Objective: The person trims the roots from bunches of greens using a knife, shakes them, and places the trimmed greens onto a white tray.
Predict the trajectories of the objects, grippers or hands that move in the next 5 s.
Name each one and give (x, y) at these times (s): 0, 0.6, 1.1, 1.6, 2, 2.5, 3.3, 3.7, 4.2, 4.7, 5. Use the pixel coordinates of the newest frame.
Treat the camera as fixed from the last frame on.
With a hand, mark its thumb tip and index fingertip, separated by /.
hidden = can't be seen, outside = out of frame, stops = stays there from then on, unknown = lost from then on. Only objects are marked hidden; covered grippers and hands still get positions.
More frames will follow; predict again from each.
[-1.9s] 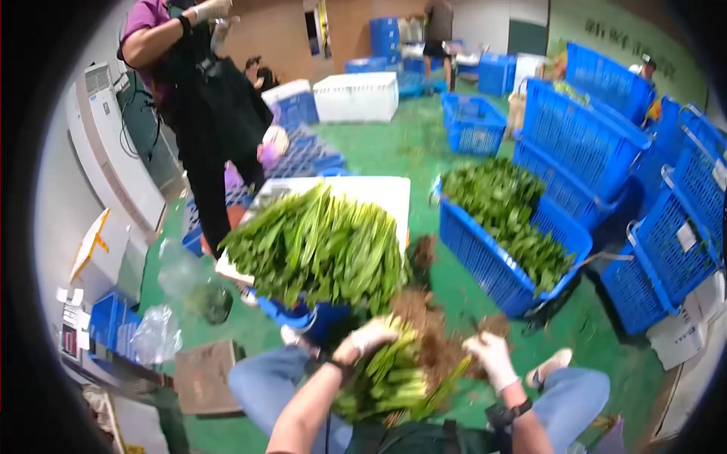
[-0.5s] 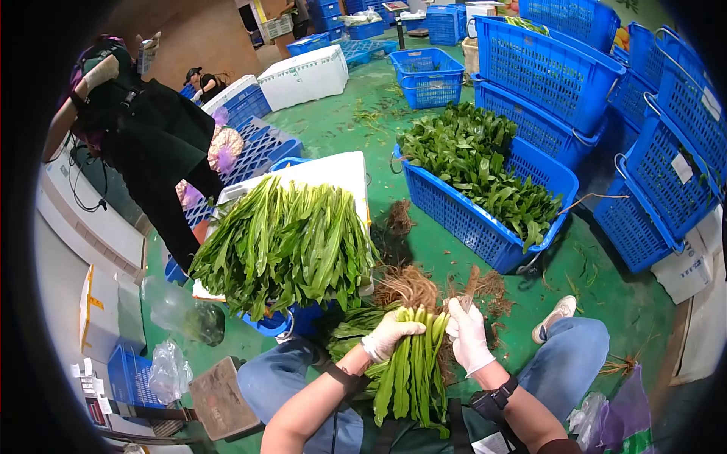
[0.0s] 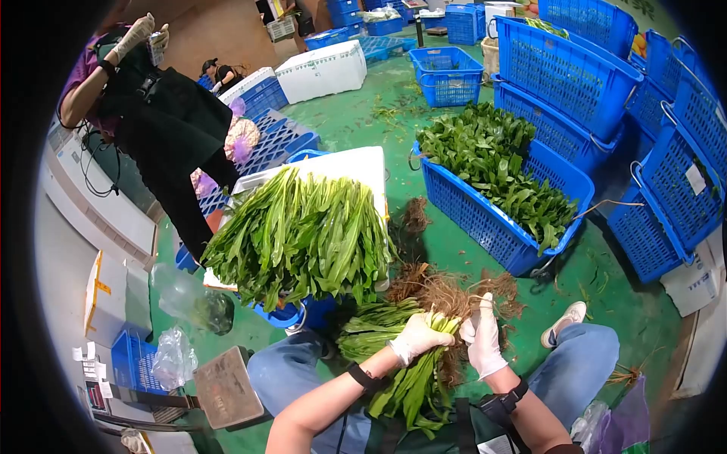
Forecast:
small knife: (485, 291) (485, 296) (505, 304) (487, 318) (470, 329) (519, 304) (485, 326) (510, 335) (496, 320) (499, 321) (523, 301)
bunch of long leafy greens: (418, 369) (426, 370) (420, 350) (415, 338) (416, 338) (428, 350) (434, 367) (436, 352) (442, 363) (458, 368) (458, 364)
left hand: (455, 341)/(453, 329) (464, 363)/(463, 348) (452, 337)/(442, 322) (450, 336)/(454, 323) (448, 338)/(453, 328) (457, 339)/(454, 318) (467, 345)/(458, 340) (461, 335)/(460, 306) (466, 345)/(473, 326) (480, 345)/(487, 338) (473, 350)/(484, 338)
right hand: (480, 299)/(472, 303) (462, 308)/(466, 299) (500, 310)/(498, 303) (489, 323)/(492, 317) (482, 333)/(473, 325) (514, 309)/(517, 300) (485, 336)/(488, 333) (498, 354)/(501, 357) (495, 326)/(497, 323) (497, 327)/(501, 323) (516, 314)/(510, 308)

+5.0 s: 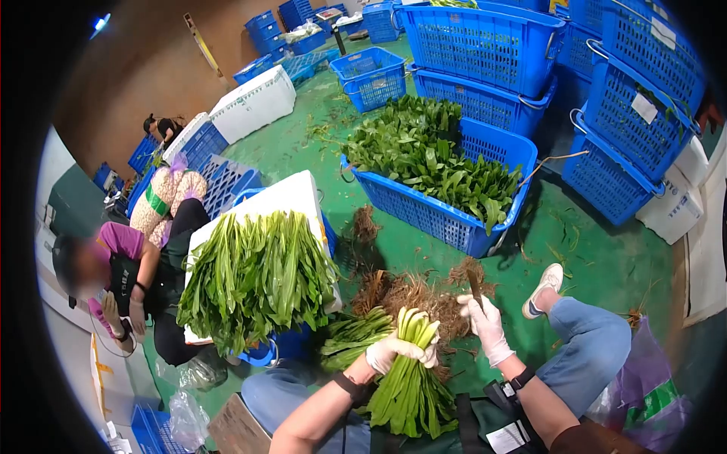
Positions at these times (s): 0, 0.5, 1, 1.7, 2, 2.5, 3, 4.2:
small knife: (475, 288) (457, 286) (467, 287) (450, 320) (467, 305) (481, 319) (443, 322) (468, 284)
bunch of long leafy greens: (411, 371) (420, 376) (421, 378) (409, 374) (400, 375) (399, 377) (402, 380) (291, 321)
left hand: (421, 354)/(433, 339) (443, 347)/(455, 340) (439, 347)/(452, 339) (430, 337)/(435, 332) (418, 342)/(430, 329) (423, 350)/(432, 341) (429, 354)/(434, 346) (272, 280)/(275, 274)
right hand: (470, 303)/(464, 298) (438, 302)/(445, 301) (461, 290)/(453, 299) (452, 328)/(454, 324) (474, 322)/(476, 321) (474, 332)/(477, 330) (432, 326)/(437, 321) (479, 288)/(470, 280)

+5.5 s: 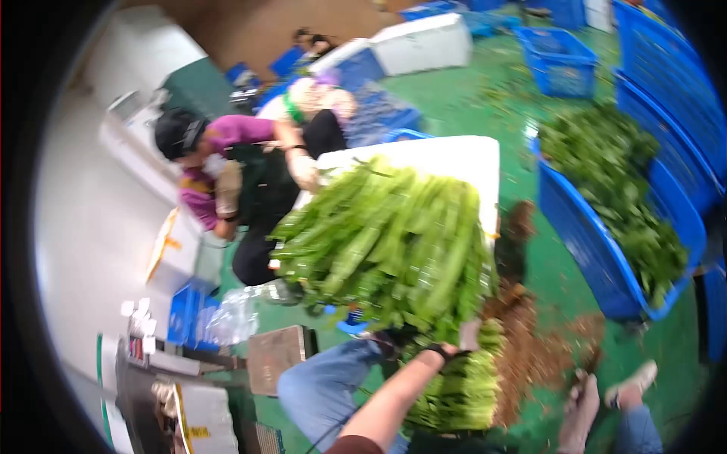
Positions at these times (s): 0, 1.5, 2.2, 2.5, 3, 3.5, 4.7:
small knife: (591, 365) (584, 403) (573, 397) (551, 403) (595, 386) (555, 401) (553, 399)
bunch of long leafy greens: hidden (503, 436) (493, 412) (490, 415) (489, 424) (488, 423) (479, 400)
left hand: (478, 344)/(477, 328) (529, 442)/(538, 421) (530, 414)/(540, 394) (528, 424)/(534, 405) (526, 426)/(526, 419) (536, 412)/(524, 414) (526, 395)/(526, 380)
right hand: (592, 378)/(581, 374) (556, 408)/(576, 389) (563, 402)/(573, 392) (549, 408)/(557, 400) (576, 393)/(581, 386) (553, 409)/(556, 405) (553, 406)/(554, 407)

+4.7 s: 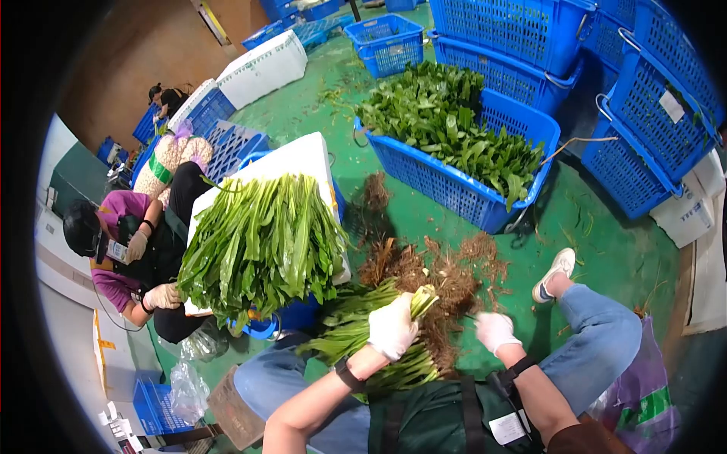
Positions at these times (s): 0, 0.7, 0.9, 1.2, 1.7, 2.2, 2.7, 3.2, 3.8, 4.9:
small knife: (471, 317) (458, 276) (448, 293) (445, 293) (440, 293) (426, 297) (429, 298) (428, 301) (435, 299) (453, 270)
bunch of long leafy greens: (381, 335) (199, 311) (157, 241) (213, 246) (211, 241) (211, 241) (211, 241) hidden hidden hidden
bunch of long leafy greens: hidden hidden hidden hidden hidden (368, 304) (366, 302) (357, 331) (350, 315) (401, 346)
left hand: (420, 314)/(411, 301) (218, 258)/(208, 220) (185, 178)/(174, 173) (261, 201)/(229, 193) (395, 297)/(400, 288) (386, 307)/(384, 285) (386, 318)/(382, 298) (390, 338)/(381, 312) (376, 304)/(376, 293) (426, 317)/(430, 306)
right hand: (475, 322)/(479, 322) (466, 291)/(465, 294) (450, 297)/(451, 298) (444, 296)/(447, 295) (442, 298)/(444, 294) (438, 304)/(441, 301) (442, 306)/(444, 303) (442, 308)/(445, 305) (437, 307)/(438, 303) (446, 286)/(451, 291)

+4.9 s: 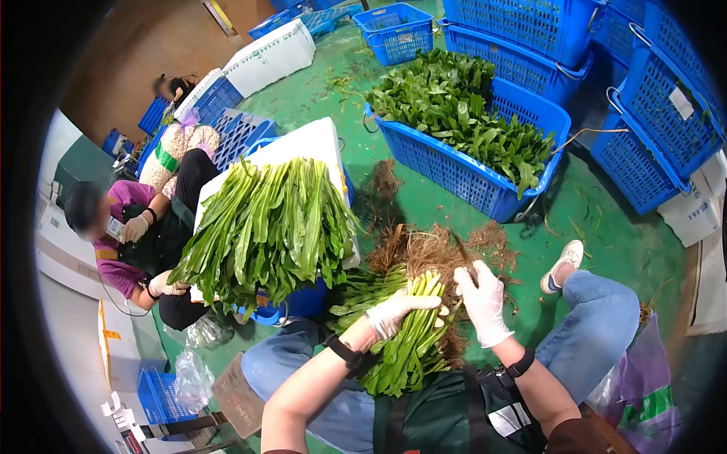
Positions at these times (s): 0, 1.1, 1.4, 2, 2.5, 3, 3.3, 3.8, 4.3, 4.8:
small knife: (465, 255) (464, 270) (463, 273) (458, 282) (462, 286) (460, 286) (466, 290) (479, 276) (480, 277) (490, 256)
left hand: (438, 302)/(441, 292) (441, 311)/(442, 293) (439, 308)/(444, 293) (426, 291)/(431, 298) (432, 293)/(440, 291) (444, 307)/(445, 299) (445, 315)/(448, 312) (429, 312)/(442, 295) (426, 307)/(441, 300) (447, 324)/(448, 309)
right hand: (458, 271)/(463, 276) (444, 276)/(445, 278) (446, 277)/(449, 282) (458, 289)/(459, 284) (460, 298)/(461, 297) (464, 292)/(467, 287) (466, 297)/(468, 291) (484, 289)/(483, 290) (485, 285)/(483, 285) (487, 275)/(490, 269)

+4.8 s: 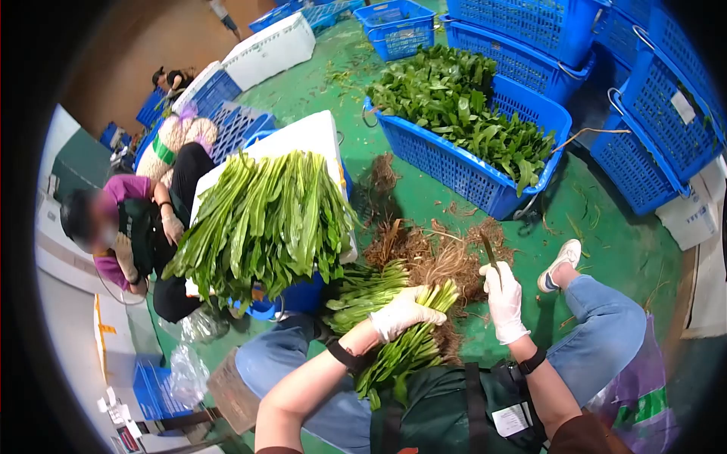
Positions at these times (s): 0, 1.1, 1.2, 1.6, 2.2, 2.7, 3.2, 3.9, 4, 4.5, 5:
small knife: (490, 253) (484, 242) (497, 242) (463, 284) (466, 285) (484, 260) (449, 287) (457, 276) (454, 276) (484, 264) (446, 289)
left hand: (445, 321)/(447, 306) (435, 304)/(439, 302) (426, 296)/(433, 293) (431, 299)/(435, 300) (439, 305)/(439, 297) (437, 315)/(438, 305) (450, 325)/(440, 306) (441, 308)/(440, 305) (443, 310)/(442, 307) (437, 328)/(440, 306) (440, 331)/(439, 311)
right hand: (486, 272)/(489, 266) (474, 264)/(482, 248) (492, 267)/(493, 258) (464, 289)/(465, 284) (467, 290)/(470, 285) (489, 279)/(490, 278) (438, 298)/(450, 288) (468, 289)/(459, 278) (463, 291)/(457, 280) (495, 270)/(487, 267) (460, 299)/(448, 285)

